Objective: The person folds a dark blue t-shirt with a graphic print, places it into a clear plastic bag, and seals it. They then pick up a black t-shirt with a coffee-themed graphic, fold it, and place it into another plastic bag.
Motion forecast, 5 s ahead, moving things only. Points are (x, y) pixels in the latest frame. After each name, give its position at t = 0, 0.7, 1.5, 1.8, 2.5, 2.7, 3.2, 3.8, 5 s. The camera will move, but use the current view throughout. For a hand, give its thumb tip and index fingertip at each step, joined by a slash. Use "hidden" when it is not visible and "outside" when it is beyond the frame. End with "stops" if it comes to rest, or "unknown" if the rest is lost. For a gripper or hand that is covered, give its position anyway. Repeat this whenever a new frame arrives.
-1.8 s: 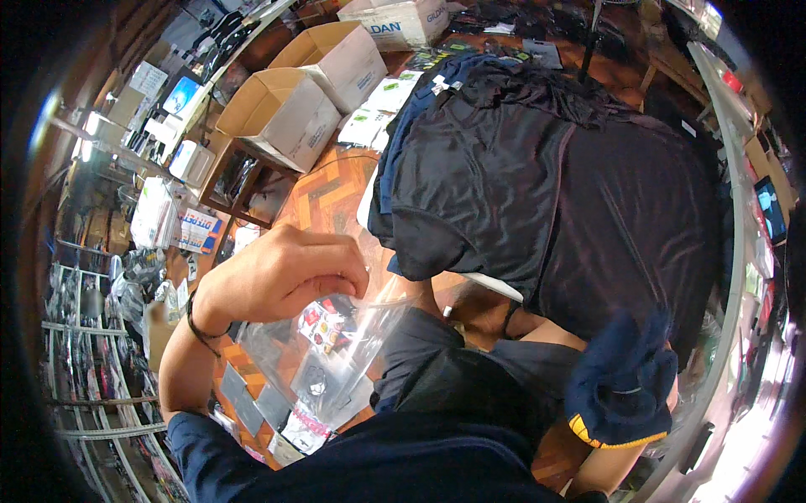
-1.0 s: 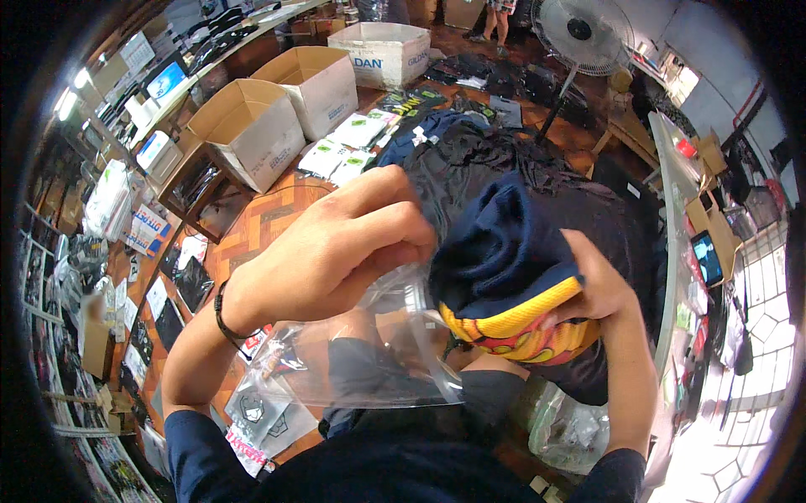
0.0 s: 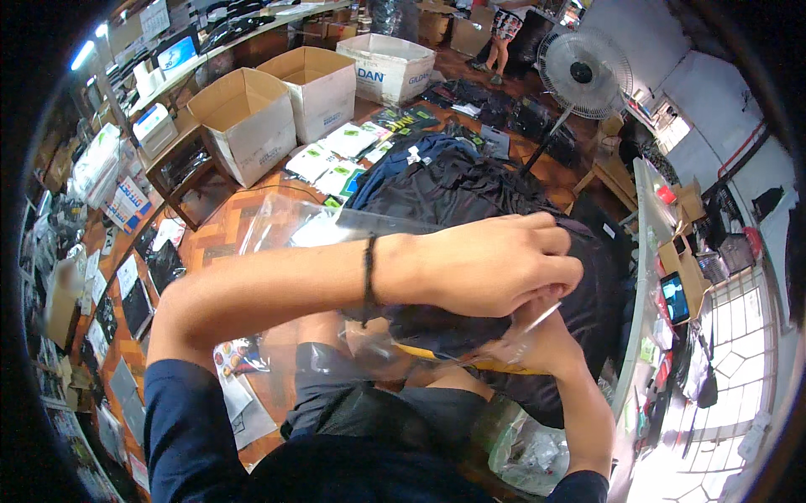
navy t-shirt with yellow graphic print: (456, 333) (517, 335) (511, 326) (510, 324) (507, 326) (506, 328) (510, 327) (514, 327) (503, 337)
clear plastic bag: (371, 296) (460, 245) (445, 276) (449, 294) (440, 301) (440, 301) (450, 301) (453, 300) (464, 320)
green label card with white back: hidden hidden hidden (493, 326) (493, 326) (493, 326) (493, 326) (493, 326) (479, 346)
left hand: (541, 299)/(552, 291) (561, 322)/(576, 314) (521, 291)/(532, 270) (515, 286)/(525, 273) (505, 283)/(512, 269) (509, 284)/(526, 264) (480, 310)/(503, 279) (494, 318)/(525, 294) (490, 307)/(471, 283)
right hand: (469, 353)/(486, 288) (502, 335)/(523, 295) (501, 358)/(522, 305) (502, 377)/(501, 324) (496, 391)/(474, 363) (498, 384)/(475, 347) (510, 398)/(507, 352) (546, 367)/(524, 355) (469, 394)/(464, 388)

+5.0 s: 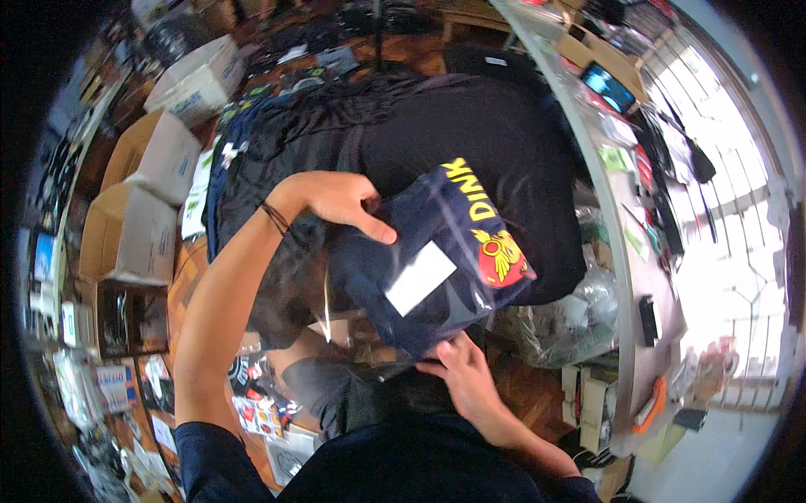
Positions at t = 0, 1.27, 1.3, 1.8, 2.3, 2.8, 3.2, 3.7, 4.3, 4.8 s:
navy t-shirt with yellow graphic print: (431, 258) (406, 112) (406, 114) (396, 206) (408, 228) (397, 234) (384, 225) (385, 232) (373, 221) (375, 220)
clear plastic bag: (378, 270) (399, 245) (399, 246) (336, 226) (356, 225) (339, 226) (331, 208) (318, 209) (314, 201) (315, 200)
green label card with white back: (419, 278) (428, 264) (431, 269) (380, 219) (375, 236) (376, 214) (358, 198) (363, 198) (369, 209) (376, 209)
left hand: (390, 242)/(362, 226) (305, 211)/(252, 98) (307, 224)/(248, 103) (408, 112)/(393, 65) (402, 326)/(411, 284) (341, 289)/(346, 278) (324, 277)/(323, 261) (375, 277)/(362, 243) (384, 287)/(365, 252) (381, 289)/(353, 245)
right hand: (437, 340)/(432, 330) (555, 197)/(563, 92) (560, 204)/(570, 87) (442, 313)/(463, 275) (501, 248)/(492, 237) (457, 265)/(454, 234) (415, 281)/(387, 227) (414, 243)/(390, 211) (447, 228)/(393, 235) (406, 300)/(374, 227)

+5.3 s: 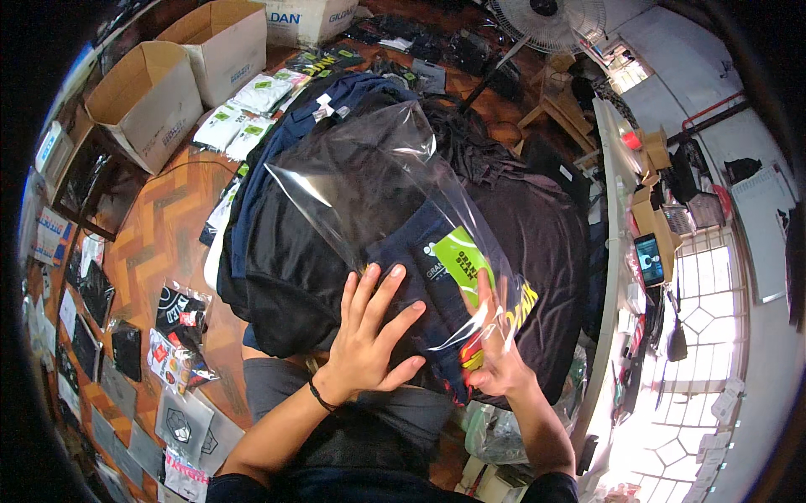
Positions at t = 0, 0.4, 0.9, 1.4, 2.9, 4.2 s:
navy t-shirt with yellow graphic print: (447, 292) (457, 290) (469, 289) (471, 282) (470, 267) (443, 320)
clear plastic bag: (403, 233) (414, 232) (432, 237) (439, 228) (450, 201) (399, 302)
green label card with white back: (463, 264) (479, 264) (477, 261) (478, 249) (458, 211) (415, 316)
left hand: (422, 356)/(420, 305) (415, 347)/(416, 301) (406, 285)/(391, 220) (477, 361)/(483, 333) (391, 204)/(401, 182) (426, 484)/(433, 407)
right hand: (467, 383)/(480, 277) (465, 358)/(501, 277) (451, 377)/(443, 334) (439, 347)/(432, 294) (411, 293)/(406, 215) (409, 430)/(410, 392)

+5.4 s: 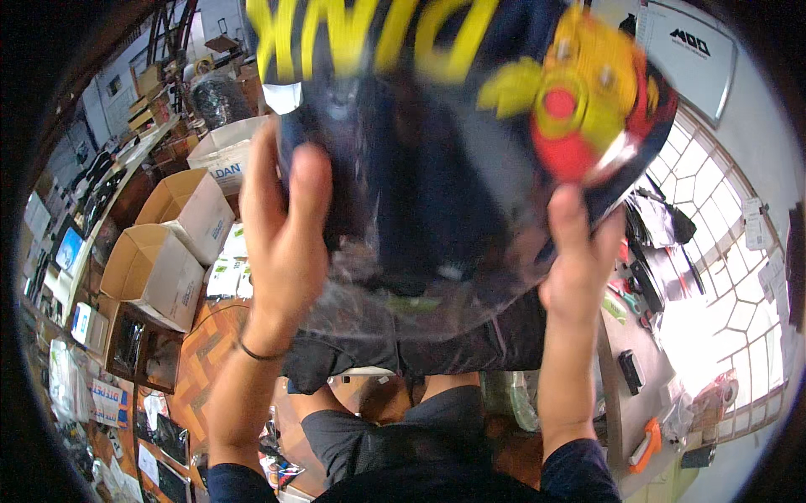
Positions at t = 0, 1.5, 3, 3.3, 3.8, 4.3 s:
navy t-shirt with yellow graphic print: (447, 126) (430, 286) (421, 302) (423, 296) (419, 305) (418, 303)
clear plastic bag: (435, 201) (410, 285) (408, 291) stops
green label card with white back: (411, 303) (384, 249) (384, 249) (384, 249) (384, 249) (391, 243)
left hand: (314, 158)/(304, 113) (419, 310)/(411, 263) (467, 350)/(471, 332) (492, 327)/(482, 295) (448, 327)/(452, 301) (445, 363)/(446, 351)
right hand: (548, 192)/(575, 133) (529, 341)/(532, 331) (501, 320)/(500, 326) (511, 304)/(498, 279) (488, 326)/(494, 324) (457, 377)/(457, 364)

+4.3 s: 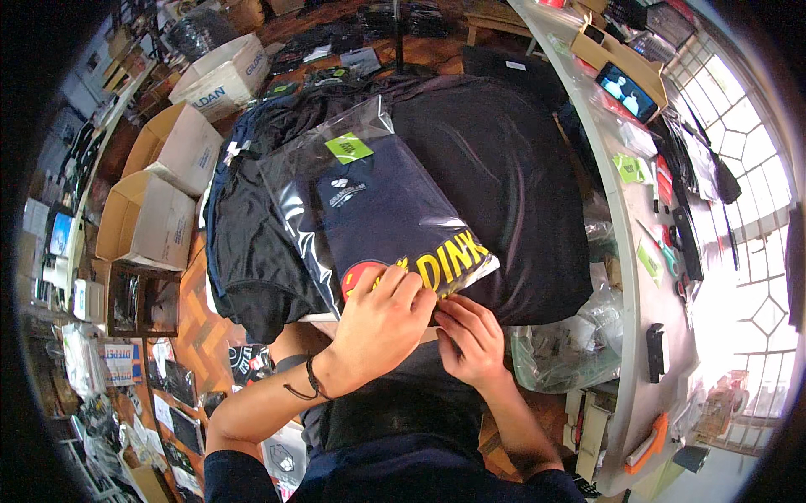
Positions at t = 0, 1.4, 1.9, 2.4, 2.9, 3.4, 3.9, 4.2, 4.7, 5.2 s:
navy t-shirt with yellow graphic print: (390, 229) (352, 202) (354, 190) (364, 186) (365, 180) stops
clear plastic bag: (375, 216) (344, 191) (352, 183) (360, 178) (362, 172) (363, 171) (363, 173) (361, 173) (364, 172) (367, 172)
green label card with white back: (349, 148) (360, 120) (381, 114) (390, 111) (397, 112) (395, 110) (394, 108) (396, 107) (402, 108) (403, 109)
left hand: (423, 312)/(424, 297) (394, 277)/(400, 254) (362, 272)/(340, 235) (349, 274)/(331, 230) (346, 262)/(326, 223) (346, 268)/(334, 233) stops
right hand: (442, 328)/(440, 314) (322, 194)/(358, 148) (321, 172)/(368, 134) (323, 167)/(374, 136) (323, 159)/(381, 129) (336, 168)/(370, 130) (345, 164)/(387, 123) (341, 165)/(386, 124) (343, 162)/(388, 120) (346, 163)/(382, 137)

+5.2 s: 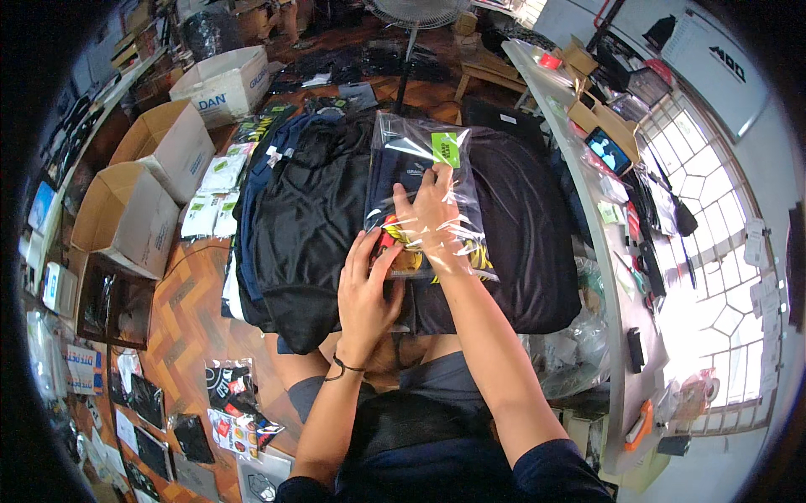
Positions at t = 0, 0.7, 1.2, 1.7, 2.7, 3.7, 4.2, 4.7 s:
navy t-shirt with yellow graphic print: (423, 207) (427, 205) (430, 204) (446, 231) (456, 249) (469, 212) (476, 224) (471, 240)
clear plastic bag: (426, 199) (429, 194) (434, 195) (451, 223) (459, 239) (467, 223) (474, 236) (465, 251)
green label card with white back: (446, 150) (448, 154) (437, 143) (462, 180) (471, 198) (475, 161) (482, 174) (476, 181)
left hand: (393, 280)/(396, 245) (400, 270)/(398, 238) (398, 275)/(398, 240) (395, 278)/(404, 247) (402, 276)/(403, 235) (403, 265)/(412, 228) (414, 275)/(426, 242) (395, 353)/(413, 331)
right hand: (396, 188)/(428, 170) (402, 183)/(443, 174) (399, 187)/(442, 159) (420, 217)/(461, 190) (477, 330)/(519, 293) (513, 286)/(527, 262) (521, 293)/(530, 274) (514, 352)/(512, 331)

